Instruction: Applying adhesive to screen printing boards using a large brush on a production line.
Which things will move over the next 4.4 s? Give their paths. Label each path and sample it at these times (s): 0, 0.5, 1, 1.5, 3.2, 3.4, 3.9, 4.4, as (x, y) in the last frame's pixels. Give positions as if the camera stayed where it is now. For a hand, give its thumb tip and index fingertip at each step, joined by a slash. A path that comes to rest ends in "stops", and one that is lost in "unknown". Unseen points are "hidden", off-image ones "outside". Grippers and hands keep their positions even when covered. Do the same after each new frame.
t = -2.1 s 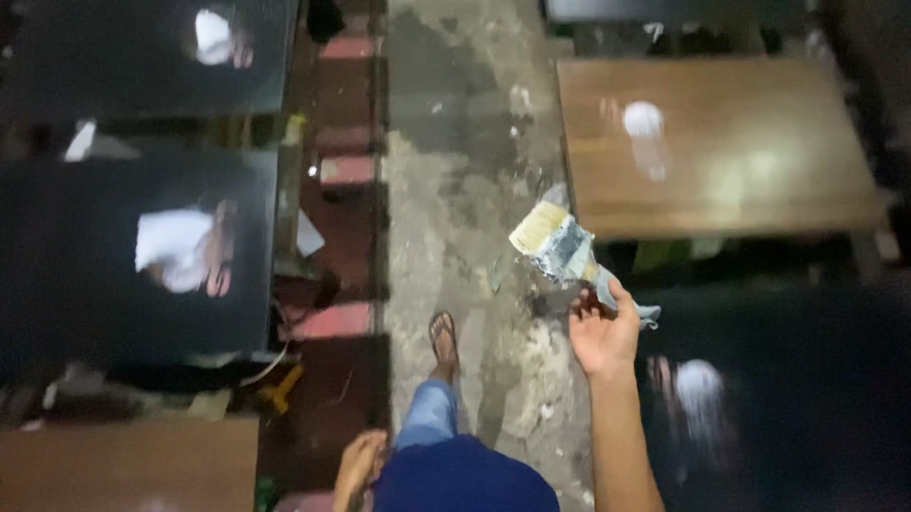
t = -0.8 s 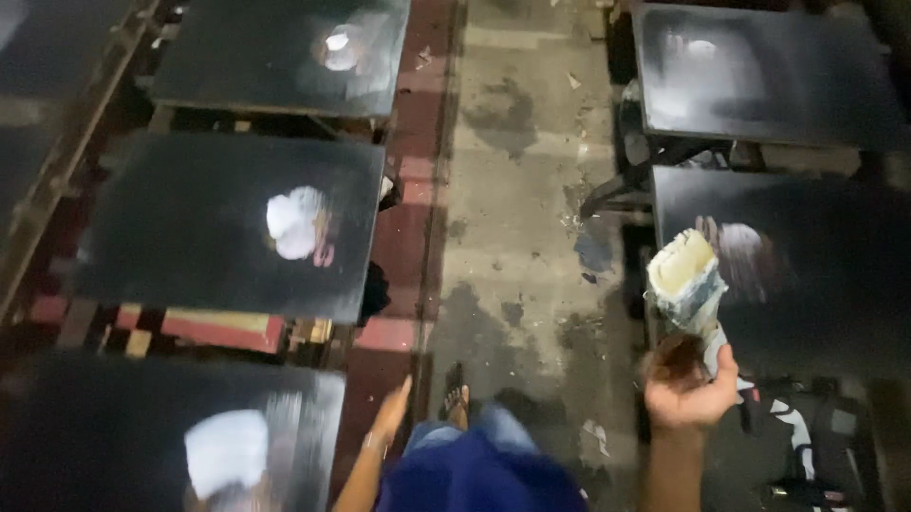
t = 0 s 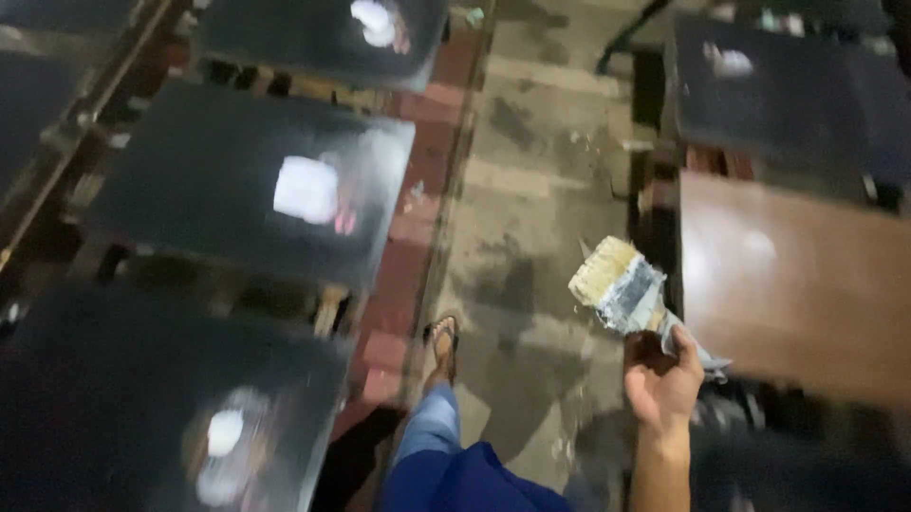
wide paintbrush with wrapped handle: (641, 306) (622, 65) outside outside outside outside outside outside
left hand: (395, 452)/(392, 460) (421, 225)/(418, 247) (465, 114)/(468, 130) (481, 56)/(482, 59) outside/(522, 5) outside outside outside/(528, 8)
right hand: (674, 329)/(662, 314) (645, 68)/(640, 71) outside outside outside outside outside outside

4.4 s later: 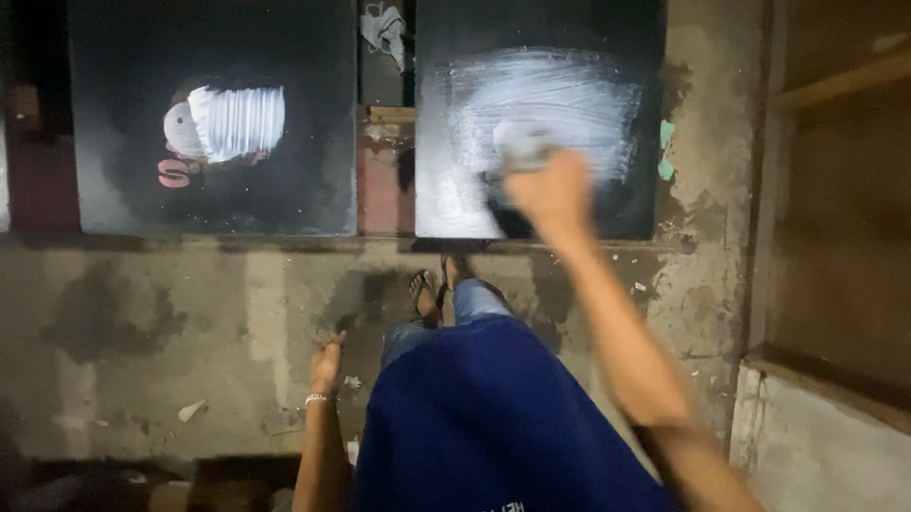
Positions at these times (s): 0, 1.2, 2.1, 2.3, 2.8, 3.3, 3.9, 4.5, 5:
wide paintbrush with wrapped handle: (524, 151) (455, 112) (669, 14) (467, 18) (702, 47) (652, 207) (627, 272) (482, 207) (431, 195)
left hand: (343, 333)/(336, 336) (345, 324)/(345, 320) (375, 307)/(378, 309) (379, 292)/(379, 299) (350, 298)/(354, 308) (389, 333)/(384, 339) (380, 330)/(374, 335) (308, 331)/(309, 329) (303, 332)/(302, 333)
right hand: (519, 168)/(526, 155) (465, 108)/(477, 120) (665, 33)/(674, 36) (459, 4)/(478, 23) (693, 63)/(695, 45) (669, 230)/(659, 215) (645, 299)/(631, 280) (475, 201)/(489, 212) (421, 200)/(438, 198)

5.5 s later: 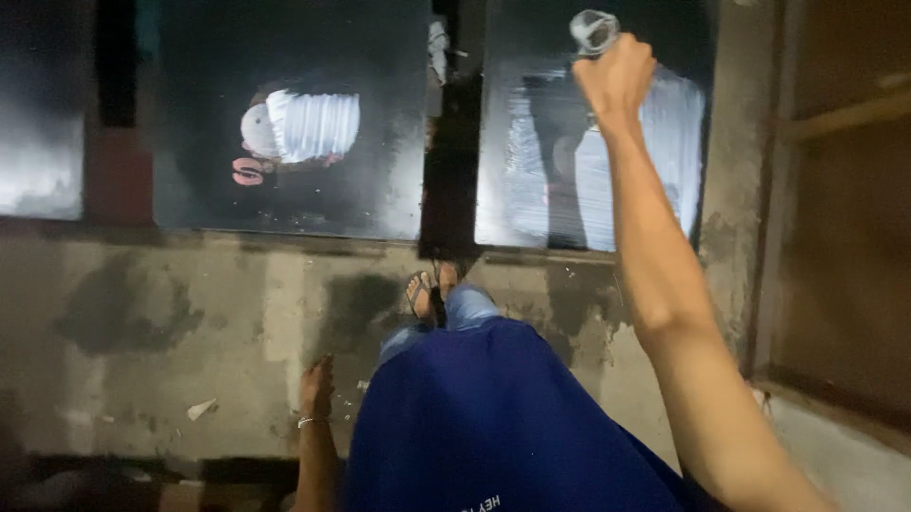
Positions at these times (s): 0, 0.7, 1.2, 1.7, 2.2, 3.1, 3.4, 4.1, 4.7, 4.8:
wide paintbrush with wrapped handle: (592, 46) (519, 203) (524, 174) (662, 208) (626, 117) (208, 55) (362, 124) (206, 137) (164, 21) (261, 17)
left hand: (326, 356)/(329, 355) (327, 360)/(326, 359) (323, 355)/(322, 348) (317, 337)/(320, 335) (333, 300)/(331, 302) (166, 320)/(180, 319) (93, 321)/(111, 317) (106, 305)/(105, 318) (118, 274)/(139, 288) (141, 276)/(156, 298)
right hand: (590, 67)/(595, 62) (544, 221)/(520, 210) (539, 193)/(528, 177) (665, 209)/(686, 204) (629, 116)/(644, 103) (201, 47)/(223, 58) (357, 132)/(368, 130) (204, 157)/(224, 153) (168, 2)/(194, 11) (265, 11)/outside

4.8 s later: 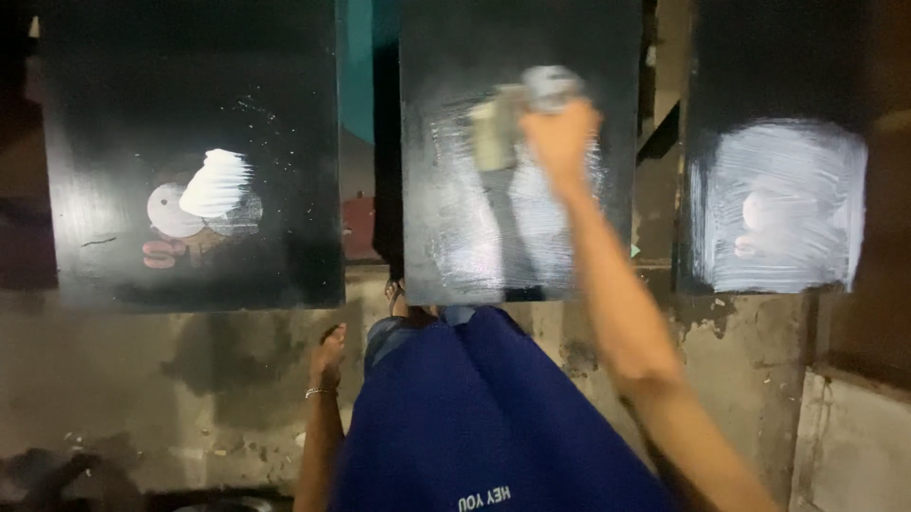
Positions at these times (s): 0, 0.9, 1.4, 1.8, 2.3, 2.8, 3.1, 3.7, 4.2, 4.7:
wide paintbrush with wrapped handle: (515, 111) (641, 115) (629, 165) (608, 312) (456, 280) (441, 259) (416, 151) (422, 140) (464, 299) (457, 214)
left hand: (334, 334)/(341, 351) (319, 329)/(328, 325) (381, 358)/(379, 356) (368, 382)/(369, 378) (327, 364)/(327, 357) (290, 410)/(309, 373) (312, 388)/(288, 400) (293, 399)/(298, 414) (294, 405)/(299, 412) (280, 379)/(286, 384)
right hand: (523, 106)/(533, 94) (655, 146)/(641, 128) (636, 200)/(635, 180) (613, 339)/(604, 316) (457, 298)/(477, 274) (429, 254)/(440, 264) (442, 175)/(412, 167) (438, 155)/(425, 148) (474, 314)/(473, 302) (453, 230)/(466, 212)

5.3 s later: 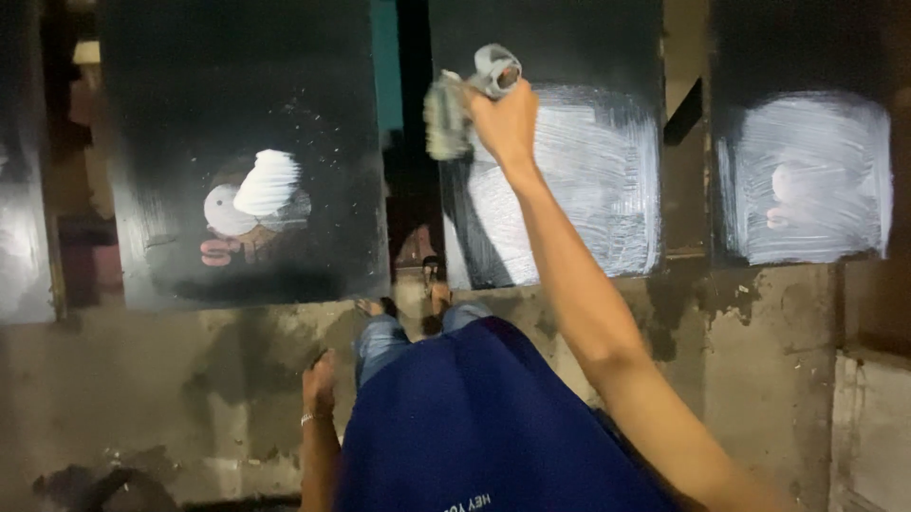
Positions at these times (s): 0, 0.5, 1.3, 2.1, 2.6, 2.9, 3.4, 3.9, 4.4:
wide paintbrush with wrapped handle: (465, 100) (270, 113) (148, 280) (259, 148) (296, 92) (195, 100) (123, 103) (138, 206) (212, 251)
left hand: (332, 358)/(337, 364) (242, 378)/(255, 387) (169, 356)/(177, 361) (71, 318)/(103, 301) (35, 308)/(66, 321) (48, 311)/(65, 321) (50, 311)/(64, 311) (31, 307)/(52, 328) (32, 307)/(52, 321)
right hand: (480, 106)/(471, 97) (264, 118)/(285, 128) (132, 280)/(166, 267) (248, 168)/(265, 165) (290, 108)/(302, 106) (210, 95)/(212, 95) (127, 104)/(157, 94) (130, 211)/(151, 209) (198, 274)/(236, 257)

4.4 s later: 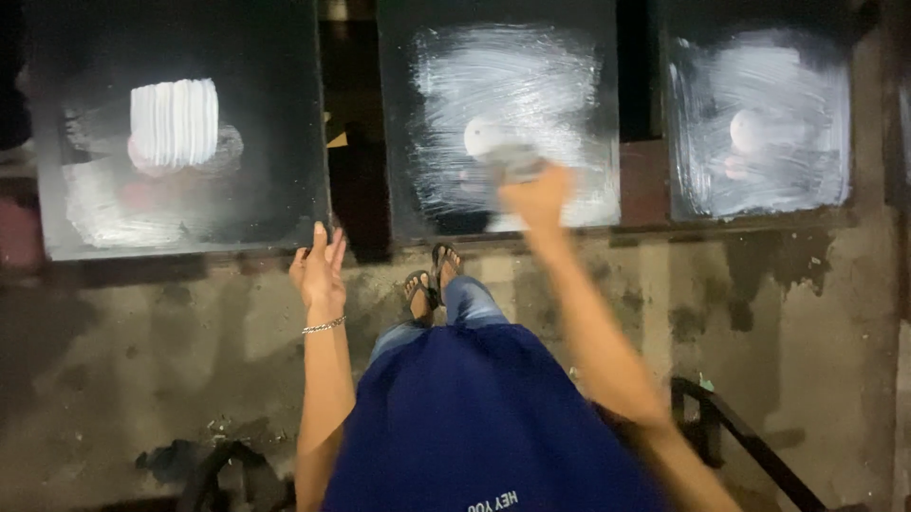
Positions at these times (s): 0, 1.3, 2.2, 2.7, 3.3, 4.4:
wide paintbrush with wrapped handle: (515, 165) (456, 27) (629, 62) (615, 237) (523, 186) (431, 231)
left hand: (324, 226)/(308, 249) (329, 228)/(318, 249) (333, 284)/(319, 247) (333, 238)/(326, 247) (325, 232)/(319, 245) (325, 234)/(309, 264)
right hand: (503, 186)/(532, 172) (468, 24)/(471, 28) (633, 83)/(632, 79) (615, 258)/(611, 246) (509, 184)/(522, 185) (453, 237)/(429, 236)

